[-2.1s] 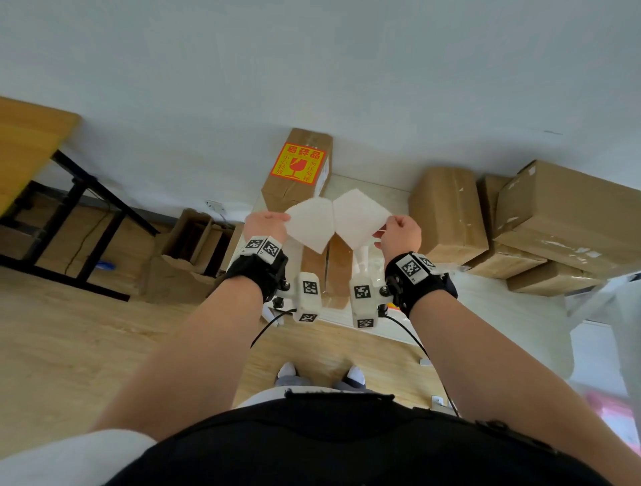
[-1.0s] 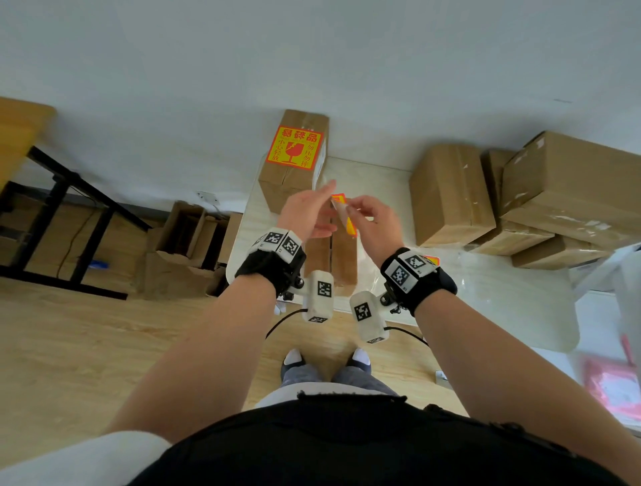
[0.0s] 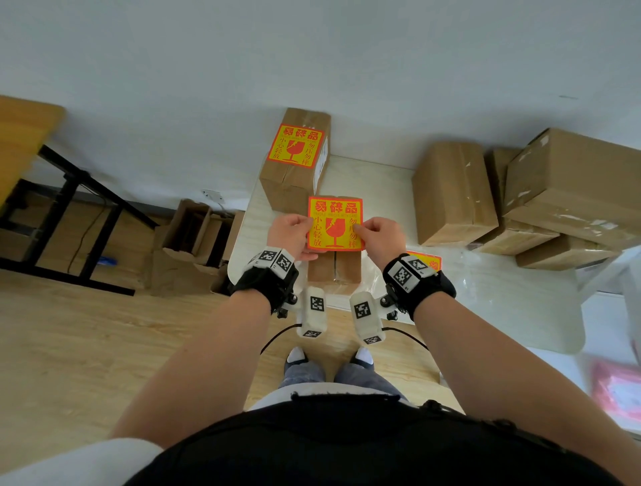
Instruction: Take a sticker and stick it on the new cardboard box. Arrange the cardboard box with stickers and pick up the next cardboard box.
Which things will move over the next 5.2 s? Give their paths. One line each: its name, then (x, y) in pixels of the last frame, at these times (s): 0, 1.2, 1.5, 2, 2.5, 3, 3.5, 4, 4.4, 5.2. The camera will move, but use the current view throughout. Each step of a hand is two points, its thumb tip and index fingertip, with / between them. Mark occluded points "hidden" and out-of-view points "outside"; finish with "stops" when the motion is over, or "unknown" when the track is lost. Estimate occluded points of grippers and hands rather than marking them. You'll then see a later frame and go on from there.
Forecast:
small cardboard box: (335, 251) (335, 251) (335, 251) (335, 251) (334, 242) (361, 186) (354, 161) (346, 163) (335, 165) (335, 165)
cardboard box with white shipping label: (454, 193) (454, 193) (454, 193) (454, 193) (454, 193) (454, 193) (454, 193) (454, 193) (457, 186) (433, 184)
yellow and red fragile sticker: (335, 223) (333, 233) (333, 234) (336, 235) (334, 236) (357, 188) (352, 159) (346, 160) (336, 156) (336, 156)
left hand: (313, 218)/(315, 224) (311, 222)/(307, 229) (309, 224)/(305, 230) (313, 226)/(296, 230) (311, 229)/(310, 251) (336, 176)/(331, 192) (342, 169)/(330, 165) (340, 177)/(333, 166) (392, 179)/(385, 163) (478, 183)/(418, 188)
right hand: (354, 223)/(356, 234) (352, 232)/(355, 240) (351, 232)/(356, 240) (345, 232)/(364, 234) (348, 238)/(355, 235) (385, 191)/(376, 186) (366, 177)/(369, 158) (359, 184)/(369, 173) (438, 180)/(447, 167) (463, 208)/(469, 193)

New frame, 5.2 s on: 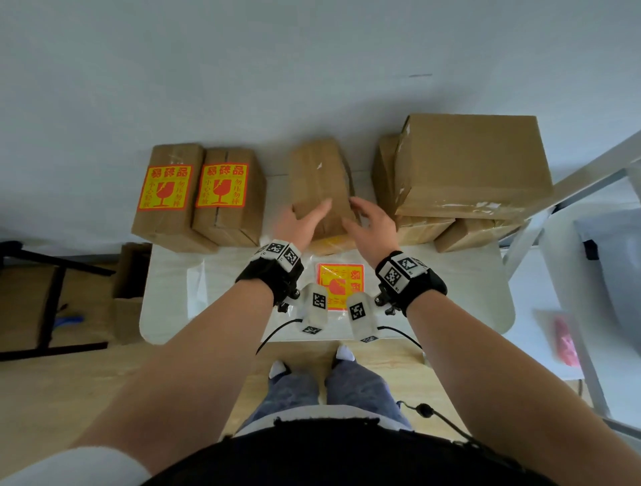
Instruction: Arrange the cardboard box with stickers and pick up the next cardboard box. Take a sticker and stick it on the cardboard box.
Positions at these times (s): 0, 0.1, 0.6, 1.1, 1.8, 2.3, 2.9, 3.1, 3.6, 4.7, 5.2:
small cardboard box: (229, 196) (229, 196) (229, 196) (229, 196) (229, 196) (229, 196) (222, 196) (214, 194) (227, 190) stops
cardboard box with white shipping label: (322, 192) (311, 190) (302, 202) (241, 255) (224, 304) (225, 294) stops
yellow and red fragile sticker: (222, 185) (222, 185) (222, 185) (222, 185) (222, 185) (222, 185) (219, 189) (209, 187) (221, 183) stops
left hand: (337, 196)/(302, 202) (328, 194)/(278, 210) (286, 233)/(261, 229) (236, 280)/(201, 268) (212, 317)/(191, 326) (166, 255)/(148, 257) (167, 202)/(138, 219) (160, 199)/(141, 231) (169, 205)/(161, 218) (220, 210)/(209, 203) (338, 262)/(300, 246)
right hand: (345, 217)/(352, 198) (338, 214)/(333, 200) (329, 225)/(349, 193) (263, 264)/(269, 254) (250, 289)/(245, 305) (230, 239)/(254, 222) (219, 216)/(227, 205) (224, 209)/(215, 196) (233, 209)/(243, 182) (290, 207)/(287, 200) (418, 270)/(415, 258)

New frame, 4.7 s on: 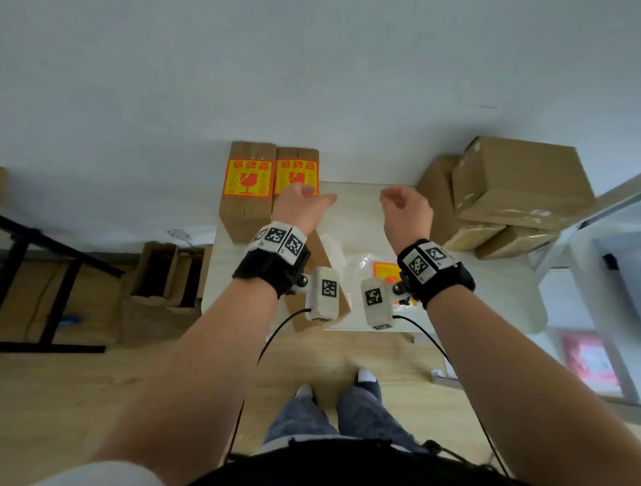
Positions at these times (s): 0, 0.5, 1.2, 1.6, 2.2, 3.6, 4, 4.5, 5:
yellow and red fragile sticker: hidden hidden hidden hidden hidden hidden (432, 259) (456, 256) (469, 250)
clear bag of fragile stickers: (392, 280) (392, 280) (400, 284) (403, 286) (404, 294) (426, 269) (438, 260) (408, 276) (399, 280)
left hand: (333, 192)/(311, 189) (408, 254)/(367, 241) (398, 281)/(364, 284) (395, 283)/(352, 278) (400, 291)/(369, 287) (404, 267)/(397, 267) (417, 253)/(411, 253) (384, 272)/(383, 276) (387, 273)/(352, 278)
right hand: (387, 197)/(382, 192) (472, 268)/(466, 258) (410, 285)/(412, 282) (414, 280)/(423, 275) (412, 287)/(418, 286) (448, 255)/(442, 256) (446, 248)/(450, 260) (475, 251)/(472, 263) (488, 247)/(486, 260)

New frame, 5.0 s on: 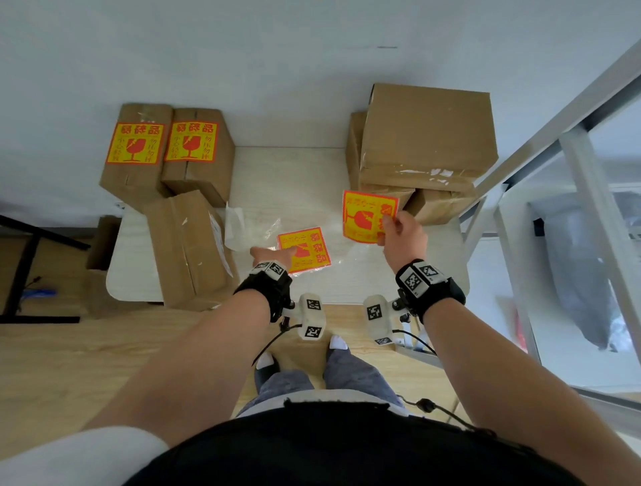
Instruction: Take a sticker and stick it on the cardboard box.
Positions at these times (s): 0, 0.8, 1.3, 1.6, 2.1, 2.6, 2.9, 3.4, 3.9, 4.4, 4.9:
yellow and red fragile sticker: (370, 217) (285, 218) (252, 208) (241, 214) (248, 205) (259, 209) (262, 212) (262, 215) (265, 220) (269, 219) (282, 212)
left hand: (294, 244)/(264, 250) (262, 217)/(257, 214) (243, 214)/(239, 226) (236, 209)/(249, 215) (245, 202)/(247, 208) (249, 191)/(262, 198) (250, 195)/(262, 199) (252, 201)/(262, 204) (251, 190)/(259, 203) (259, 193)/(265, 204) (265, 198)/(271, 206)
right hand: (389, 213)/(387, 228) (302, 192)/(305, 194) (249, 214)/(241, 208) (246, 212)/(234, 207) (257, 204)/(244, 199) (265, 191)/(258, 192) (267, 190)/(260, 193) (263, 195)/(259, 197) (263, 192)/(260, 197) (268, 193)/(268, 205) (297, 183)/(292, 201)

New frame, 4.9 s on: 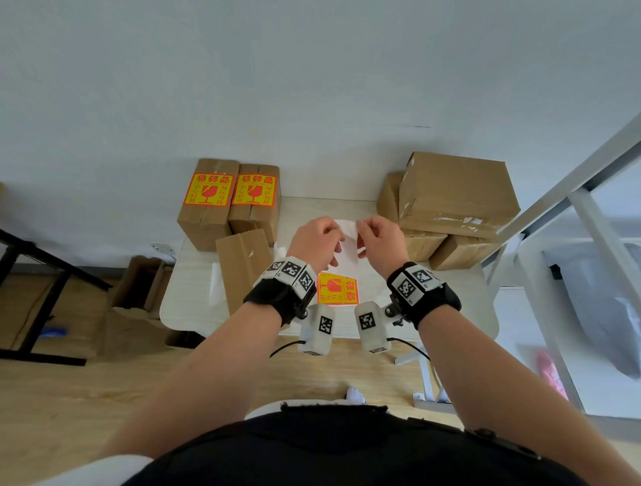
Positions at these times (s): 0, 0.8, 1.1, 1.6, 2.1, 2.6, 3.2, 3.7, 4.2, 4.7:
yellow and red fragile sticker: (349, 246) (340, 208) (287, 212) (261, 236) (254, 240) (248, 257) (244, 264) stops
white sticker backing paper: (340, 243) (203, 213) (191, 250) (213, 271) hidden hidden (207, 263) stops
left hand: (337, 233)/(342, 240) (195, 224)/(205, 220) (188, 252)/(195, 254) (215, 266)/(218, 270) (230, 238)/(238, 258) (232, 265)/(223, 265) (223, 265)/(219, 271) (226, 268)/(221, 274) (225, 264)/(223, 270) (223, 262)/(222, 269)
right hand: (361, 223)/(356, 237) (363, 207)/(353, 214) (310, 218)/(304, 225) (269, 243)/(272, 244) (253, 260)/(265, 228) (259, 255)/(275, 245) (269, 263)/(267, 262) (269, 262)/(267, 247) (271, 258)/(264, 249) (274, 259)/(265, 247)

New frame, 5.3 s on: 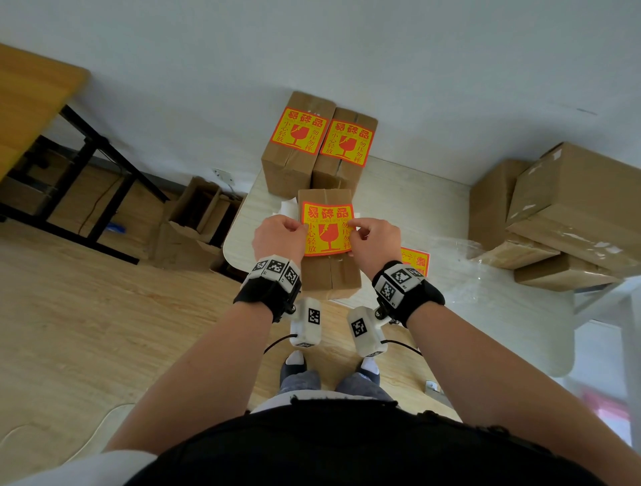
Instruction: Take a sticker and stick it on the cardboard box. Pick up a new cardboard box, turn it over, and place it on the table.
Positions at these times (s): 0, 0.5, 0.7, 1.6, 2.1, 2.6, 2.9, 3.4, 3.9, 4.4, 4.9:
cardboard box with white shipping label: (329, 243) (329, 243) (329, 243) (329, 243) (329, 243) (341, 238) (390, 212) (446, 179) (399, 171) (380, 170) (385, 163)
yellow and red fragile sticker: (327, 228) (327, 229) (327, 228) (327, 231) (331, 231) (343, 226) (402, 197) (466, 154) (408, 152) (389, 151) (398, 141)
left hand: (306, 220)/(303, 226) (303, 220)/(300, 225) (304, 220)/(302, 225) (311, 224)/(302, 229) (328, 231)/(321, 203) (335, 225)/(311, 199) (387, 195)/(369, 171) (460, 164)/(446, 142) (393, 167)/(388, 138) (378, 160)/(372, 137) (420, 148)/(416, 128)
right hand: (356, 229)/(346, 221) (359, 228)/(347, 220) (358, 229)/(345, 221) (355, 231)/(353, 223) (337, 237)/(343, 209) (353, 228)/(368, 198) (416, 199)/(434, 169) (480, 159)/(489, 141) (414, 163)/(441, 136) (395, 159)/(419, 147) (437, 155)/(461, 140)

